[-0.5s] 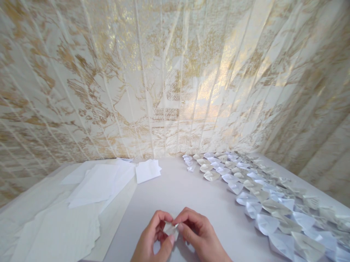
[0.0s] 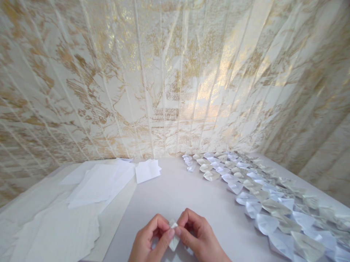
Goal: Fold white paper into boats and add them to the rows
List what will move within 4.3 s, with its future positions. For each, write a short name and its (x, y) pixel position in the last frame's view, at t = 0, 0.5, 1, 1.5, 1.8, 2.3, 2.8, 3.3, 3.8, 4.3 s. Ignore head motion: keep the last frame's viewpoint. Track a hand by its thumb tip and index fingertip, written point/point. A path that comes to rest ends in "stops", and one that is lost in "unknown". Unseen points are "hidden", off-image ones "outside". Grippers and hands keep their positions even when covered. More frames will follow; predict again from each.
small folded white paper: (173, 234) (174, 235) (172, 232) (174, 233) (175, 229) (177, 224) (176, 230) (174, 229) (174, 229) (174, 232)
left hand: (173, 228)/(166, 240) (172, 227)/(165, 237) (170, 224)/(167, 237) (171, 225)/(168, 238) (170, 226)/(170, 237) (174, 226)/(174, 240) unknown
right hand: (174, 227)/(182, 235) (176, 228)/(180, 230) (179, 221)/(177, 225) (180, 224)/(175, 218) (173, 225)/(178, 230) (176, 228)/(177, 226) (174, 239)/(161, 223) (174, 243)/(164, 235) (175, 236)/(172, 242) (176, 233)/(178, 242)

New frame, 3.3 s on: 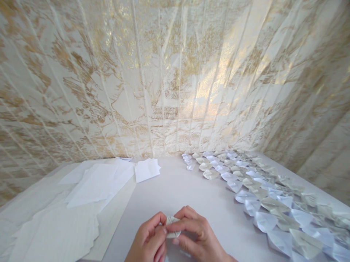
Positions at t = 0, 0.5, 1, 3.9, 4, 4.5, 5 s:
left hand: (168, 222)/(166, 237) (171, 223)/(168, 240) (173, 225)/(168, 242) (176, 228)/(174, 245) (176, 227)/(174, 244) (175, 227)/(175, 245) (174, 224)/(176, 242)
right hand: (173, 242)/(163, 234) (174, 234)/(171, 241) (175, 231)/(177, 241) (176, 225)/(168, 227) (175, 225)/(168, 227) (176, 225)/(167, 225) (175, 226)/(167, 220)

